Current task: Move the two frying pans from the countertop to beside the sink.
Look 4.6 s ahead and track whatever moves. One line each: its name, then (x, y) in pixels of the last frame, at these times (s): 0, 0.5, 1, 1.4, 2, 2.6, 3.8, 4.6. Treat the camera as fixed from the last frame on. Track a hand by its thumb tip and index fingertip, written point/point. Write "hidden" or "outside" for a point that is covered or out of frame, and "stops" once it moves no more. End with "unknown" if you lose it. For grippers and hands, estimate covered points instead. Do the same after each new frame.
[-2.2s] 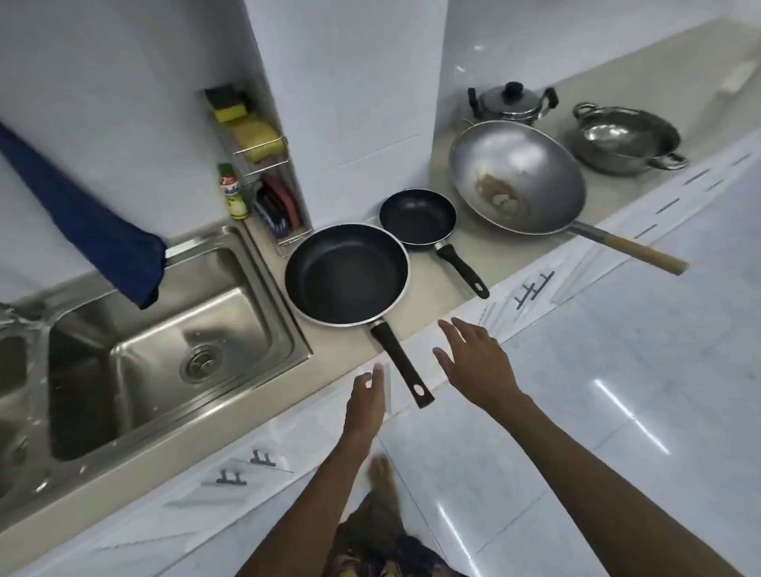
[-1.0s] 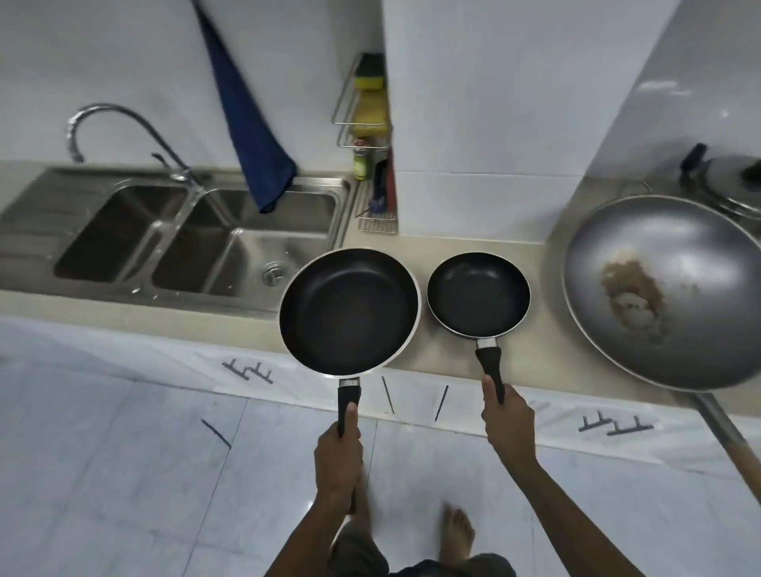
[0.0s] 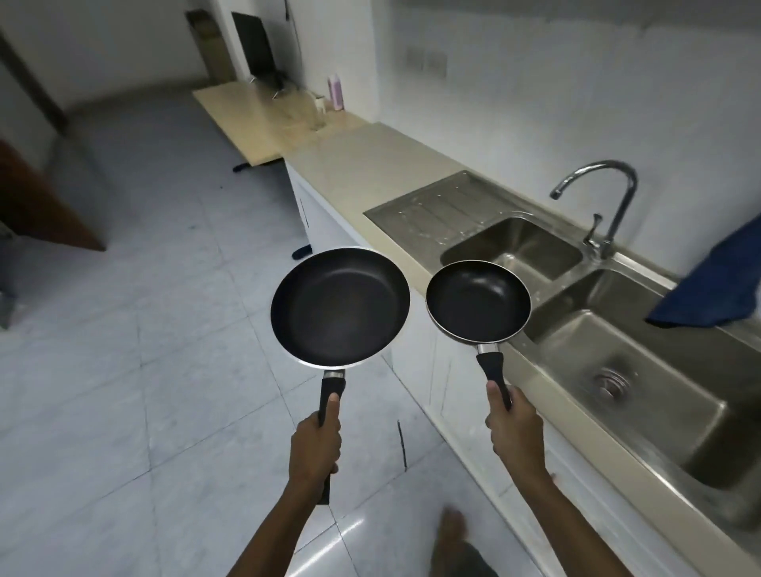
large black frying pan: (340, 307) (291, 210) (278, 147) (300, 113) (333, 97) (339, 93) stops
small black frying pan: (478, 302) (385, 213) (355, 159) (369, 138) (391, 132) (389, 138) (405, 147) (407, 150)
left hand: (332, 396)/(340, 431) (293, 279)/(302, 304) (278, 199)/(282, 218) (294, 153)/(291, 169) (320, 127)/(316, 141) (325, 123)/(316, 131) (328, 127)/(320, 134) (329, 124)/(324, 135)
right hand: (492, 385)/(488, 407) (395, 254)/(395, 268) (351, 183)/(349, 193) (353, 153)/(352, 161) (362, 137)/(362, 142) (354, 137)/(354, 144) (361, 141)/(365, 149) (361, 136)/(366, 145)

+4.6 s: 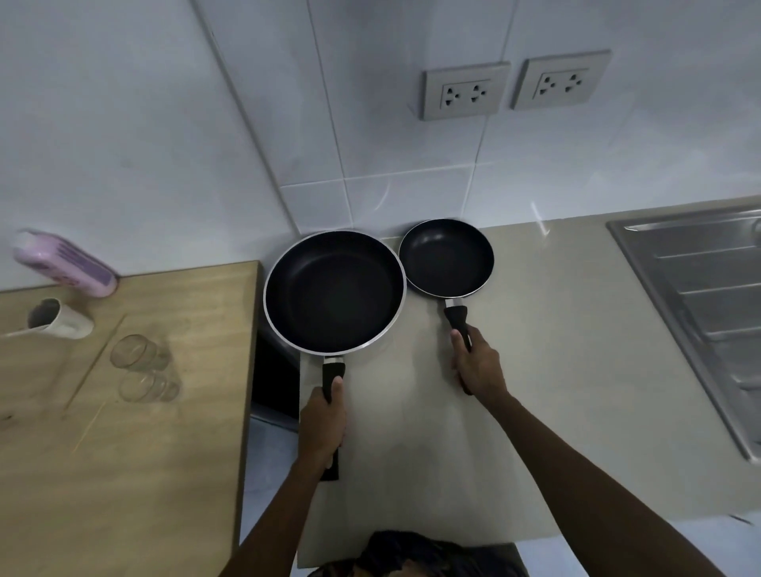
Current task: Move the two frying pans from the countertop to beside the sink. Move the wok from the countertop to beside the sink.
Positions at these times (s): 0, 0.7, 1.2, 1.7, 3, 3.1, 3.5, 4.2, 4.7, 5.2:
left hand: (338, 378)/(344, 405) (551, 442)/(528, 398) outside outside outside outside outside outside outside outside
right hand: (456, 330)/(458, 330) (596, 421)/(595, 387) outside outside outside outside outside outside outside outside

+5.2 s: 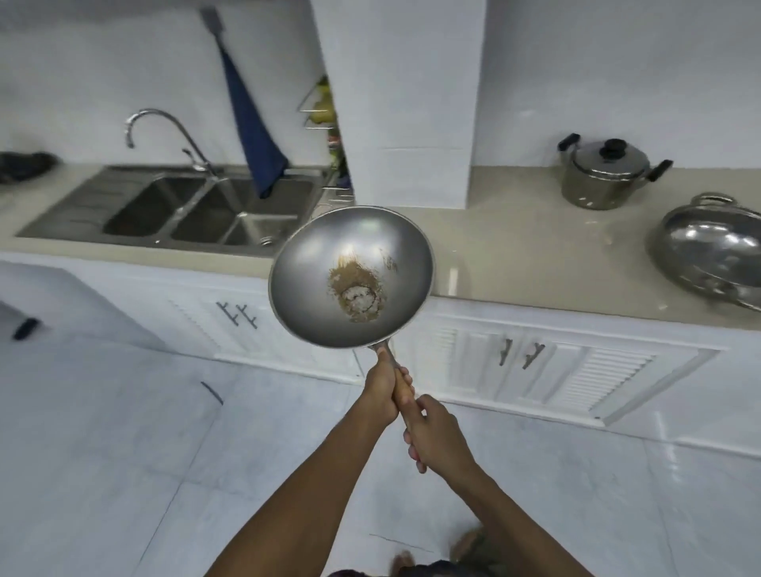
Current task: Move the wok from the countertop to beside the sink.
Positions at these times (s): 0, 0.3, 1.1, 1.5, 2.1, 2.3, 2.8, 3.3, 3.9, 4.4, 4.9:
steel wok with wooden handle: (352, 277) (203, 290) outside outside outside outside outside outside stops
left hand: (386, 348)/(405, 374) (246, 349)/(272, 371) (38, 274)/(73, 281) outside/(12, 263) outside outside outside outside outside outside outside
right hand: (403, 394)/(404, 415) (259, 379)/(268, 414) (41, 274)/(59, 300) outside outside outside outside outside outside outside outside

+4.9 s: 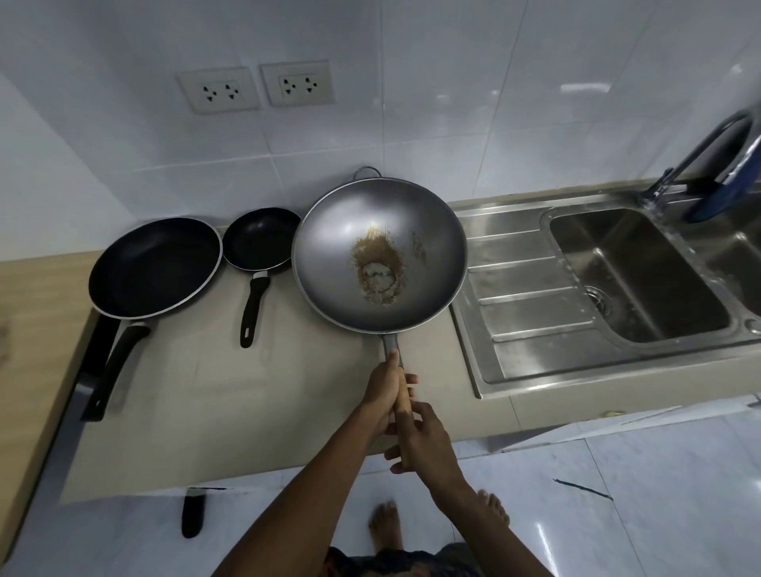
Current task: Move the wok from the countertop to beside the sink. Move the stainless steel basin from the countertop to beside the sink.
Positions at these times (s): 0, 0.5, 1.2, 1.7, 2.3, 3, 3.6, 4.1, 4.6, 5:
steel wok with wooden handle: (379, 256) (378, 253) (377, 247) (377, 246) (377, 245) (367, 242) stops
left hand: (393, 351)/(411, 372) (392, 350)/(410, 371) (391, 342)/(407, 365) (387, 344)/(406, 370) (404, 354)/(388, 354) (745, 466)/(701, 408) outside outside outside outside
right hand: (398, 406)/(400, 404) (395, 403)/(398, 401) (394, 394)/(396, 393) (396, 393)/(398, 392) (412, 398)/(420, 387) (731, 480)/(735, 444) outside outside outside outside

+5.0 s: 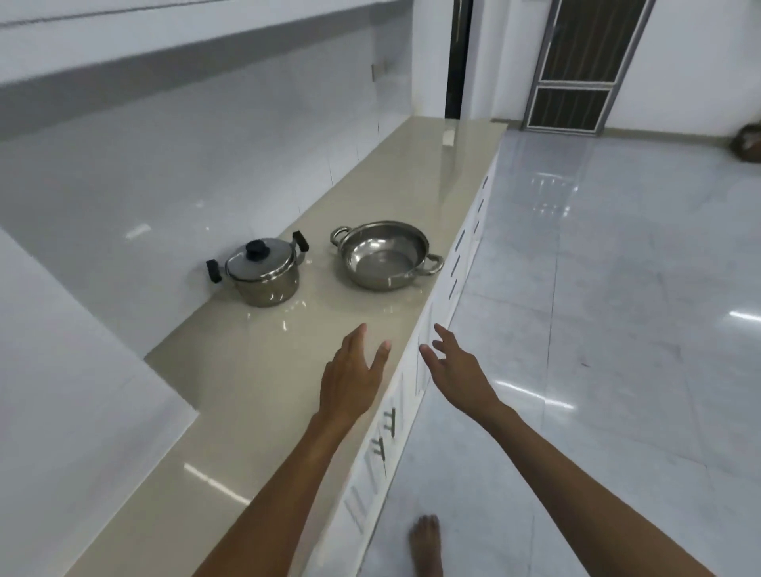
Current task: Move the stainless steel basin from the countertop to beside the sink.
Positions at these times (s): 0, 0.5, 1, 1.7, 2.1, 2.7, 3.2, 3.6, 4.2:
stainless steel two-handled basin: (384, 253) (384, 253) (383, 254) (386, 244) (359, 275) outside hidden hidden hidden
left hand: (387, 344)/(363, 327) (365, 229)/(351, 235) (353, 223)/(335, 231) (333, 242)/(327, 257) (293, 291)/(291, 309) outside unknown
right hand: (421, 348)/(436, 328) (434, 255)/(447, 260) (435, 241)/(434, 239) (429, 211)/(428, 217) (399, 226)/(398, 228) outside unknown

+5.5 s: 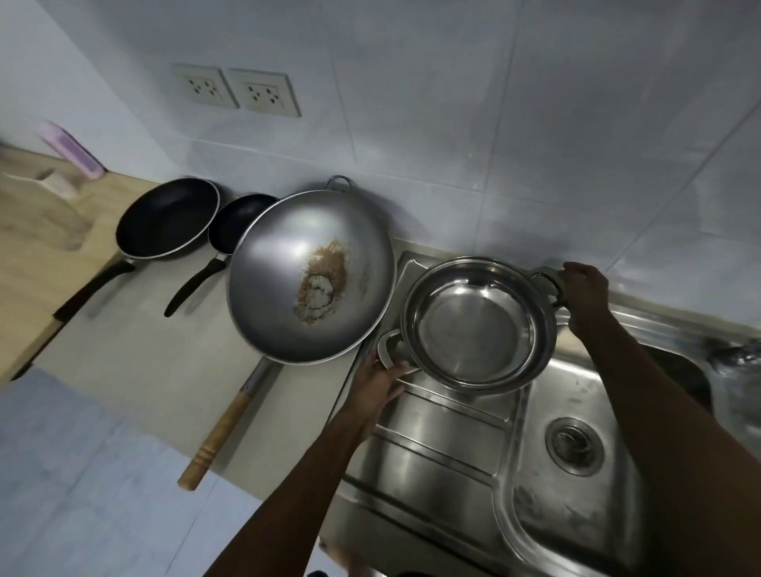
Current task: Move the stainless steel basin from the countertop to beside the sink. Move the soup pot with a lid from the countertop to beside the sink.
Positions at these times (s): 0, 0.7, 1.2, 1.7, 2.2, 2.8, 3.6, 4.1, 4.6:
stainless steel two-handled basin: (478, 325) (476, 314) (476, 312) (471, 305) (471, 305) (471, 305) hidden hidden hidden
left hand: (406, 368)/(398, 347) (411, 359)/(406, 339) (411, 357)/(406, 343) (424, 388)/(419, 383) (526, 529)/(498, 449) outside unknown
right hand: (559, 275)/(561, 265) (560, 281)/(557, 276) (554, 281)/(552, 285) (538, 331)/(546, 309) (597, 550)/(605, 500) unknown

